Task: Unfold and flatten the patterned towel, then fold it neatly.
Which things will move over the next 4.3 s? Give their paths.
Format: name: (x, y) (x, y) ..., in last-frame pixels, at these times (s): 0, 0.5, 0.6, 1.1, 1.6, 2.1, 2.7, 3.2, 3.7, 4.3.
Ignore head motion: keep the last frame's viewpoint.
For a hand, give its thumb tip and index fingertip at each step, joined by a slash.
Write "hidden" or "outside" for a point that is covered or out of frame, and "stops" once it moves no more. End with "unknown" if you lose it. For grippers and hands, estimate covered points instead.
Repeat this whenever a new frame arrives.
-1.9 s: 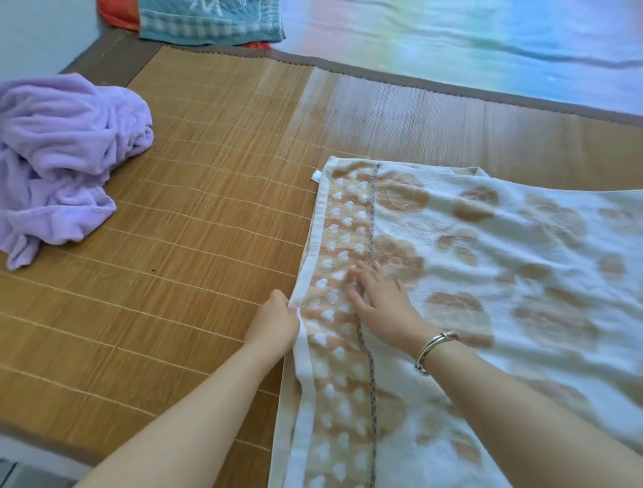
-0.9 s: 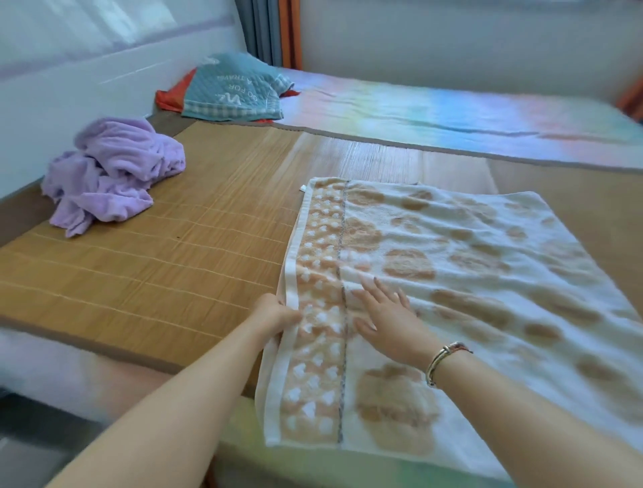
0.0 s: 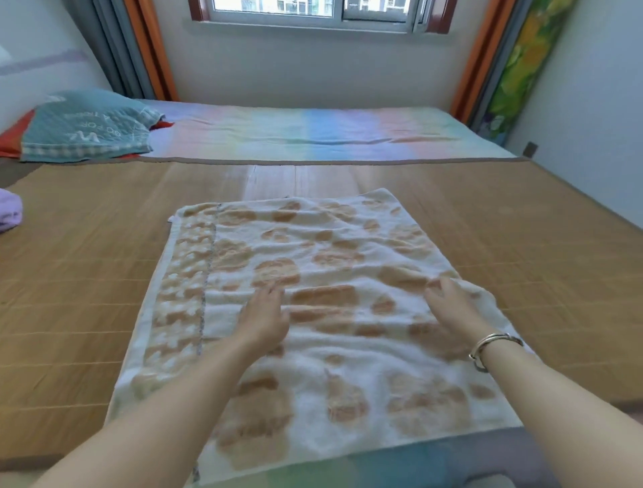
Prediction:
white and tan patterned towel: (321, 307) (332, 289) (330, 284) (332, 285) (335, 291) (338, 291) (338, 294) (340, 299) (331, 291) (338, 259)
left hand: (286, 305)/(280, 282) (315, 262)/(308, 246) (325, 257)/(318, 243) (335, 260)/(320, 241) (372, 278)/(358, 254) (381, 279)/(359, 254) (398, 307)/(374, 275) (422, 344)/(394, 299) (378, 263)/(363, 249) (345, 215)/(329, 205)
right hand: (426, 290)/(428, 285) (449, 269)/(442, 272) (429, 264)/(427, 267) (442, 243)/(447, 250) (451, 264)/(454, 289) (471, 265)/(488, 285) (489, 283)/(502, 303) (516, 322)/(527, 337) (456, 266)/(461, 264) (397, 215)/(398, 230)

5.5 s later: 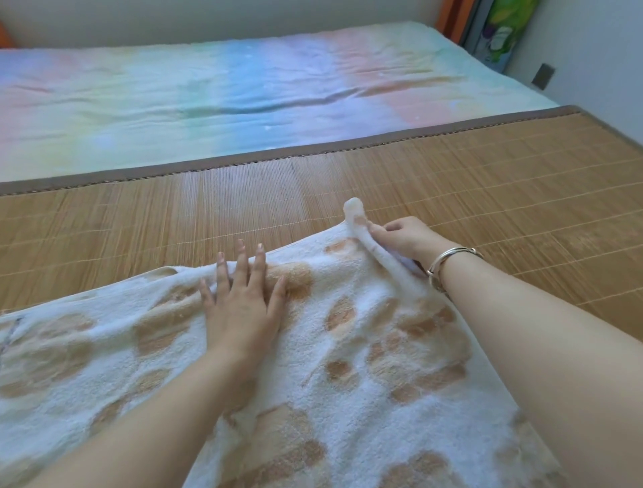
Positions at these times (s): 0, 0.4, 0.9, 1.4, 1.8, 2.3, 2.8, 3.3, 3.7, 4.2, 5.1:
white and tan patterned towel: (281, 387) (280, 372) (330, 374) (353, 390) (345, 466) outside outside outside hidden outside outside
left hand: (282, 276)/(257, 239) (282, 273)/(261, 241) (384, 270)/(383, 240) (403, 267)/(407, 235) (546, 380)/(520, 362) outside outside outside unknown
right hand: (361, 225)/(380, 247) (383, 207)/(393, 229) (427, 273)/(446, 281) (477, 297)/(502, 334) outside/(529, 468) unknown

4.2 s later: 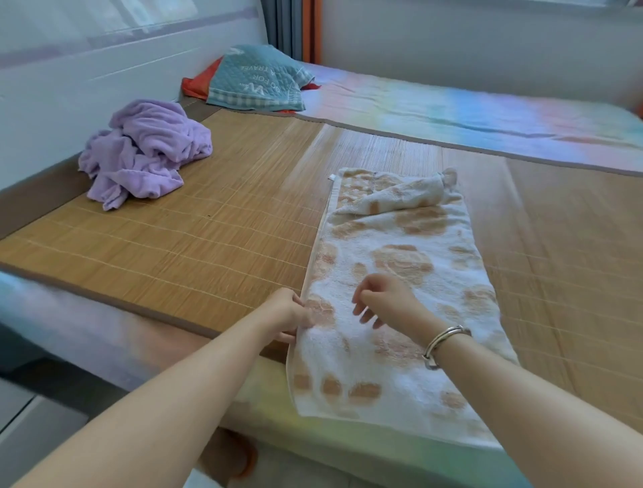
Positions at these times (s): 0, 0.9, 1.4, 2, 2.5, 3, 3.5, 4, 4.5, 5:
white and tan patterned towel: (397, 292) (390, 271) (441, 291) (444, 310) (444, 315) (444, 319) (460, 316) (466, 318) (477, 321) (450, 315)
left hand: (312, 326)/(306, 310) (328, 242)/(320, 244) (442, 272)/(409, 252) (412, 280)/(386, 251) (433, 281)/(413, 254) (506, 321)/(484, 284) (533, 294)/(509, 260) (574, 318)/(562, 289) (593, 317)/(583, 284) (543, 335)/(528, 294)
right hand: (364, 294)/(354, 300) (402, 229)/(400, 215) (482, 263)/(499, 263) (467, 307)/(472, 276) (480, 323)/(478, 306) (642, 341)/outside (641, 291)/(638, 306) outside (632, 298)/outside (562, 349)/(555, 334)

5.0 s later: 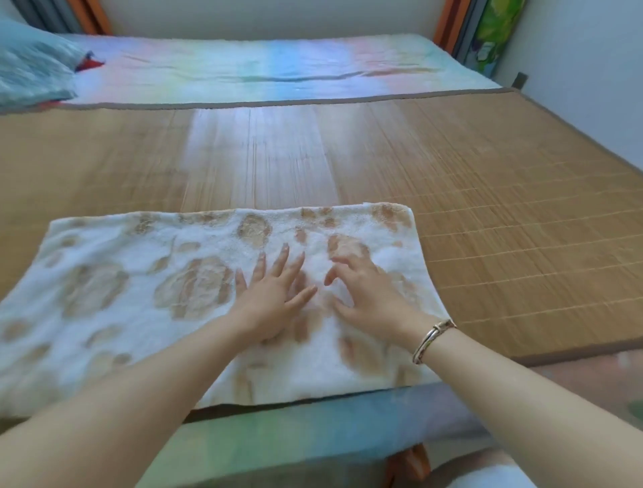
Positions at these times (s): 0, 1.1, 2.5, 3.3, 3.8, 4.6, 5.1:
white and tan patterned towel: (221, 302) (186, 329) (196, 342) (205, 348) (225, 381) (177, 353) (189, 357)
left hand: (316, 286)/(305, 248) (2, 367)/(17, 376) (306, 317)/(301, 279) (330, 320)/(331, 292) (246, 262)/(286, 282) (104, 302)/(73, 296) (86, 326)/(91, 354)
right hand: (331, 295)/(327, 281) (305, 341)/(294, 352) (384, 293)/(400, 277) (441, 278)/(436, 294) (228, 191)/(241, 197) (213, 297)/(232, 269) (254, 343)/(320, 348)

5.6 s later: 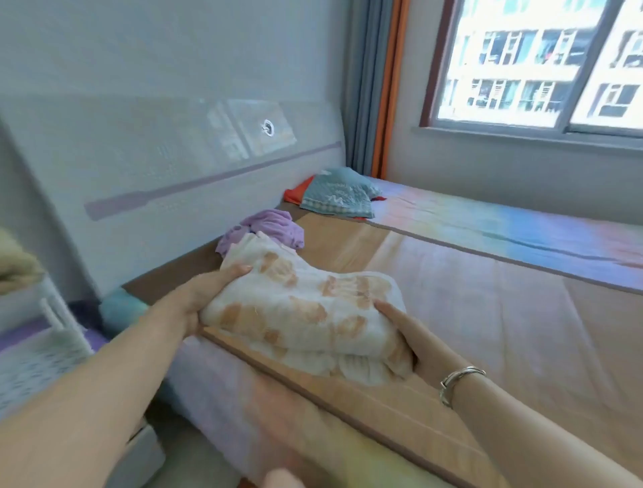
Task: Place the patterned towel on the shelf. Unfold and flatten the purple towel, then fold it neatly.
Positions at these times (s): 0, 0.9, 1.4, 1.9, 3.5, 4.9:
white and tan patterned towel: (306, 312) outside outside outside hidden hidden
purple towel: (266, 227) (266, 227) (266, 227) (266, 227) (279, 269) (361, 364)
left hand: (253, 268)/(257, 280) outside outside outside (261, 295)/(250, 276) (467, 403)/(476, 370)
right hand: (370, 303)/(371, 319) outside outside outside (294, 293)/(292, 305) (618, 383)/(610, 379)

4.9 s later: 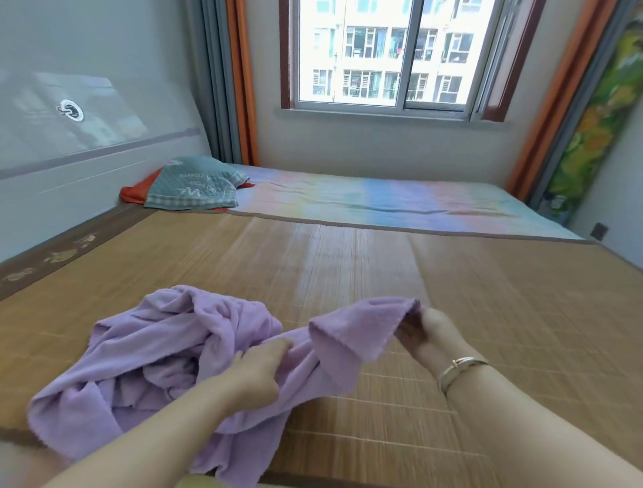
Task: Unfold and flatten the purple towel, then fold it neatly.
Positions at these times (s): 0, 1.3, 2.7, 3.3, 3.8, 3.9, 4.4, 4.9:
purple towel: (201, 367) (258, 401) (320, 258) (342, 326) (343, 336) (343, 335) (345, 333) (347, 350)
left hand: (279, 380)/(292, 339) (217, 335)/(224, 324) (248, 303)/(243, 299) (307, 415)/(309, 394) (377, 390)/(379, 379) (375, 372)/(372, 376) (357, 368)/(368, 385) (358, 440)/(364, 433)
right hand: (403, 311)/(393, 310) (373, 373)/(381, 358) (419, 304)/(414, 273) (446, 382)/(452, 390) (432, 386)/(434, 374) (443, 398)/(444, 381) (522, 389)/(519, 376) (514, 411)/(519, 417)

